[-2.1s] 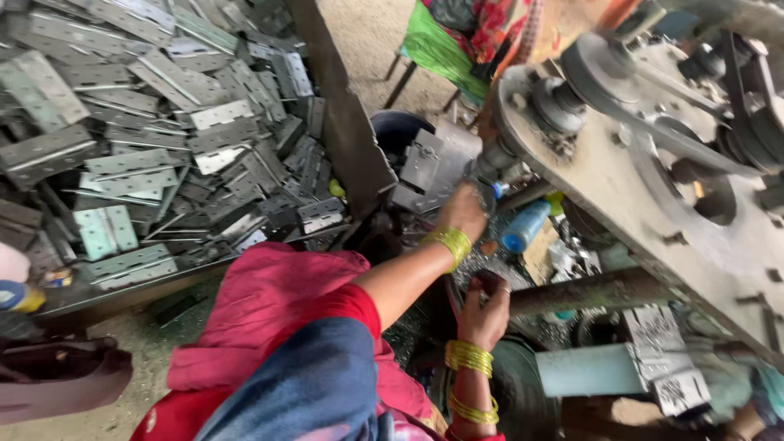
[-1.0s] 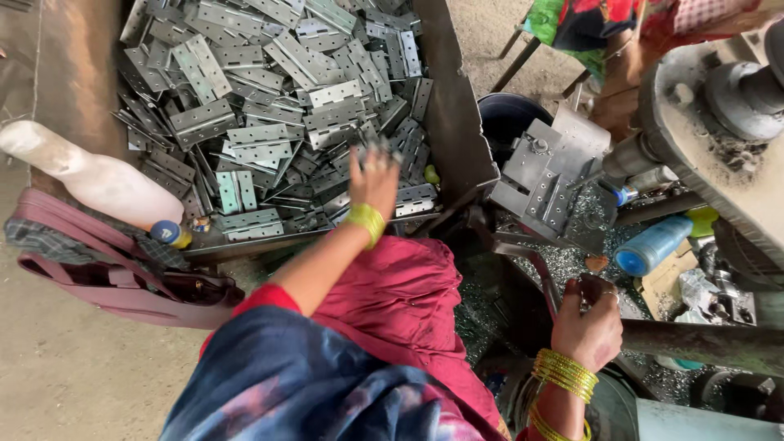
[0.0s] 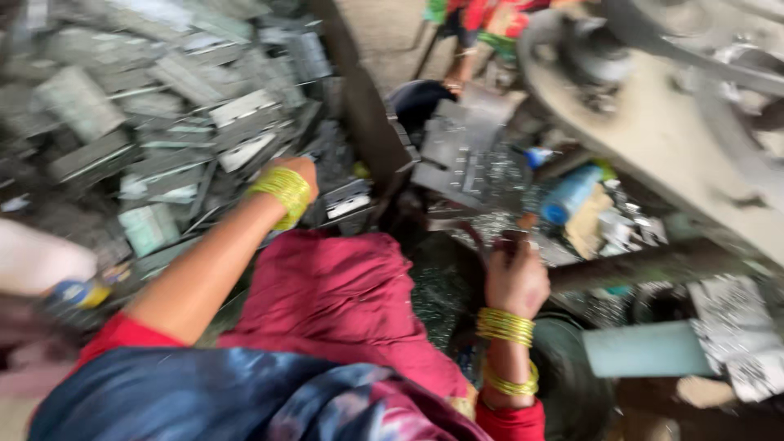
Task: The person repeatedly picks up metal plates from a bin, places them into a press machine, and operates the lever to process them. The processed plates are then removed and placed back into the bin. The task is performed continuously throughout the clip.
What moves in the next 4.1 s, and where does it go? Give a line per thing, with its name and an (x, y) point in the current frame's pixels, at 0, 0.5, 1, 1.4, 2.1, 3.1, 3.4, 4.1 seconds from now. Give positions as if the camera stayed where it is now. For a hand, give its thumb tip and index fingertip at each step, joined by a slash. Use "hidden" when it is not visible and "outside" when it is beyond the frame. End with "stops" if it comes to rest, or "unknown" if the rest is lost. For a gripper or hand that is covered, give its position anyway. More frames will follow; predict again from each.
steel hinge plate: hidden hidden (398, 237) (369, 250) (388, 273) (474, 151) (479, 145) (479, 142)
metal press lever: (480, 245) (485, 245) (497, 240) (497, 240) (497, 240) (485, 240) (474, 264) (466, 265)
left hand: (328, 189)/(322, 186) (484, 201)/(468, 199) (377, 215)/(395, 210) (352, 227)/(366, 220) (383, 266)/(392, 259) (465, 203)/(452, 201) (477, 197)/(461, 198) (477, 192)/(464, 194)
right hand: (498, 246)/(516, 240) (501, 240)/(510, 238) (530, 237)/(533, 205) (459, 248)/(438, 168) (413, 256)/(416, 249) (498, 265)/(496, 254) (473, 287)/(485, 283) (468, 292)/(479, 295)

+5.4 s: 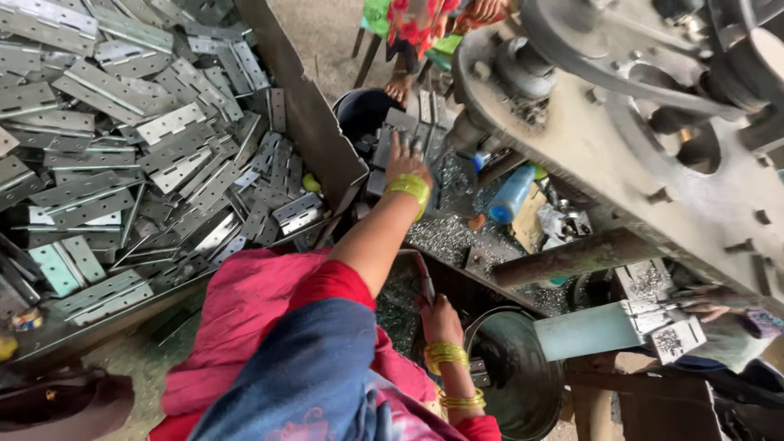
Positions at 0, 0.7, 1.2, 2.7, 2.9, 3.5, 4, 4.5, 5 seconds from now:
steel hinge plate: (428, 127) (422, 176) (421, 174) (417, 160) (411, 145) hidden hidden hidden hidden
steel hinge plate: hidden hidden hidden hidden hidden hidden hidden (262, 241) (359, 252)
metal press lever: (423, 274) (438, 260) (433, 251) (419, 275) (423, 270) (430, 269) (434, 247) (447, 249) (447, 249)
left hand: (427, 169)/(421, 155) (435, 196)/(430, 193) (419, 199)/(412, 194) (414, 184)/(411, 174) (413, 188)/(411, 183) (388, 217)/(394, 200) (101, 287)/(98, 267) (255, 251)/(247, 248) (343, 260)/(348, 254)
right hand: (422, 299)/(434, 302) (456, 251)/(466, 250) (438, 255)/(451, 253) (423, 293)/(437, 295) (427, 297)/(437, 299) (439, 282)/(443, 283) (465, 242)/(464, 243) (353, 266)/(349, 246) (371, 256)/(384, 243)

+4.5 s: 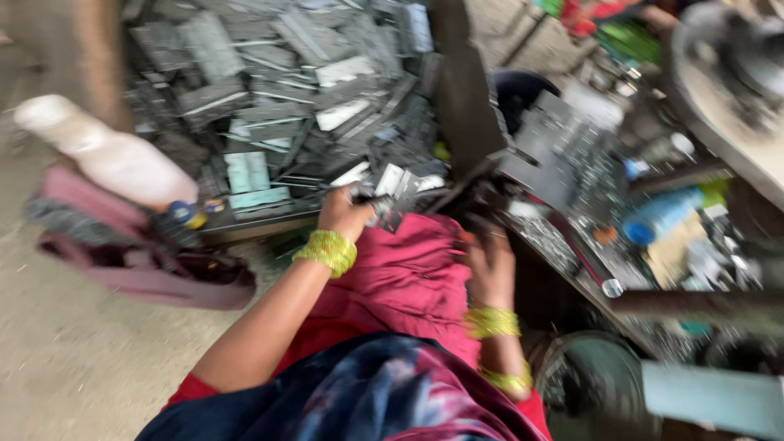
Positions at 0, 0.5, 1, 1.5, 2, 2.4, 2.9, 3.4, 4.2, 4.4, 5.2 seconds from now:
steel hinge plate: (392, 196) (476, 231) (558, 184) (574, 149) (577, 150) (583, 144) (584, 130) (588, 120) (560, 156) (542, 195) (564, 158)
metal press lever: (579, 251) (579, 251) (551, 258) (550, 258) (547, 262) (546, 267) (549, 265) (538, 272) (543, 258) (546, 252) (553, 251)
left hand: (384, 204)/(378, 200) (458, 235)/(463, 231) (543, 217)/(539, 203) (556, 194)/(545, 190) (544, 198)/(539, 190) (553, 201)/(543, 194) (553, 191)/(548, 188) (552, 174)/(551, 171) (546, 184)/(544, 172) (534, 205)/(545, 196) (557, 189)/(547, 181)
right hand: (471, 242)/(471, 222) (490, 238)/(506, 229) (546, 284)/(566, 275) (541, 280)/(563, 274) (539, 285)/(556, 290) (544, 285)/(561, 292) (536, 288)/(549, 298) (532, 292)/(544, 301) (549, 282)/(564, 285) (561, 271)/(568, 268) (558, 264)/(576, 263)

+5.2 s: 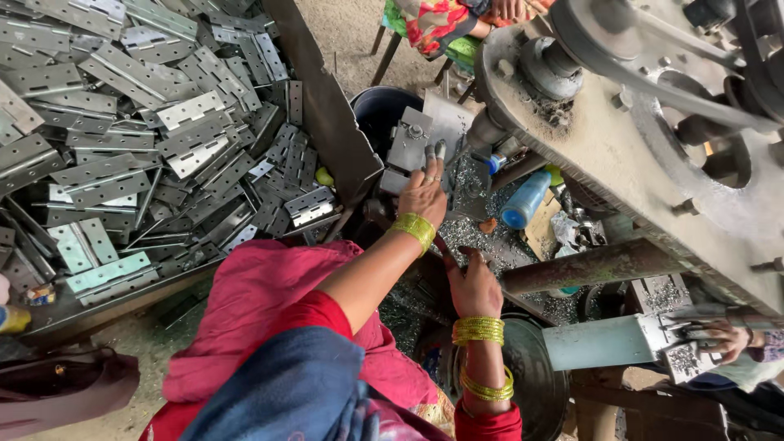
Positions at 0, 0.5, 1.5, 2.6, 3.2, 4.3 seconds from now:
steel hinge plate: (435, 165) (431, 163) (428, 148) hidden hidden hidden
greenish steel hinge plate: (113, 277) (113, 277) (113, 277) (113, 277) (117, 264) (223, 238)
metal press lever: (445, 251) (444, 264) (428, 280) (449, 249) (447, 243) (443, 252)
left hand: (435, 194)/(426, 188) (433, 193)/(428, 189) (421, 187)/(424, 179) (177, 236)/(180, 235) (149, 256)/(75, 261) (205, 251)/(196, 237)
right hand: (451, 263)/(466, 258) (439, 288)/(451, 289) (427, 297)/(438, 300) (477, 246)/(479, 249) (474, 248)/(475, 246) (463, 255)/(466, 252)

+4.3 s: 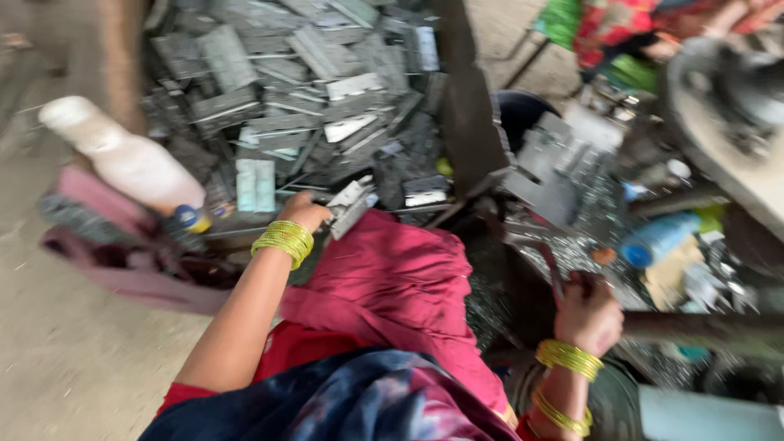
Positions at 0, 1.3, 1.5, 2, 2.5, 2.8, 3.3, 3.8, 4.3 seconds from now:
greenish steel hinge plate: (350, 205) (578, 164) (581, 165) (582, 162) (587, 151) (589, 145) (585, 141) (566, 188) (565, 203)
metal press lever: (552, 272) (546, 274) (540, 276) (533, 288) (526, 292) (541, 282) (538, 288) (551, 278) (560, 285)
left hand: (331, 213)/(326, 200) (540, 220)/(533, 217) (547, 216)/(541, 214) (536, 223)/(528, 220) (546, 211)/(540, 208) (551, 197)/(549, 191) (553, 188)/(550, 185) (542, 214)/(545, 194) (558, 229)/(552, 228)
right hand: (575, 281)/(579, 279) (542, 290)/(561, 283) (535, 300)/(558, 296) (521, 312)/(532, 318) (519, 310)/(535, 316) (530, 309)/(544, 315) (528, 312)/(542, 320) (576, 288)/(589, 284) (583, 276)/(587, 280)

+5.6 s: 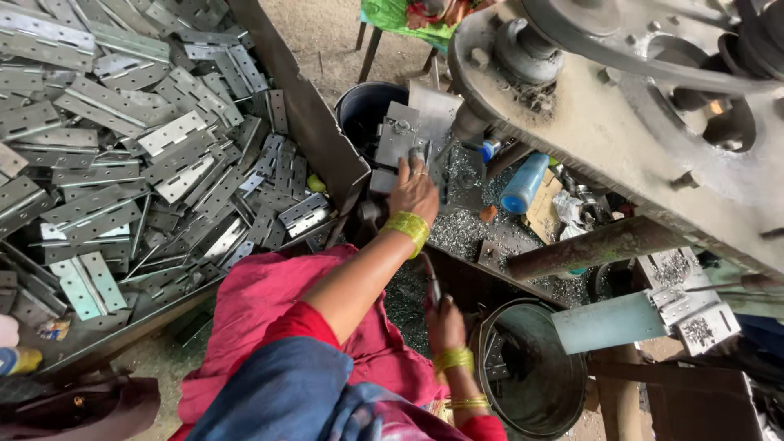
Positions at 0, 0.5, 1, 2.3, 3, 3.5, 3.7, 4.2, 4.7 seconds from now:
greenish steel hinge plate: (423, 159) (413, 150) (421, 133) hidden hidden hidden hidden hidden hidden
metal press lever: (430, 276) (431, 277) (430, 275) hidden (453, 251) stops
small yellow-green fruit: (315, 183) (315, 183) (315, 183) (315, 183) (315, 183) (315, 183) (313, 200) (308, 248) (301, 306)
left hand: (426, 191)/(418, 189) (412, 174)/(421, 157) (425, 168)/(421, 156) (326, 248)/(285, 221) (383, 308)/(369, 272) (388, 311)/(373, 276) (384, 304)/(366, 270) (388, 299)/(367, 266) (403, 318)/(399, 303)
right hand: (436, 296)/(447, 297) (428, 296)/(442, 297) (426, 300)/(440, 300) (373, 215)/(371, 204) (311, 288)/(297, 289) (318, 211)/(317, 200) (320, 192)/(317, 185) (312, 184)/(317, 180) (314, 306)/(311, 286)

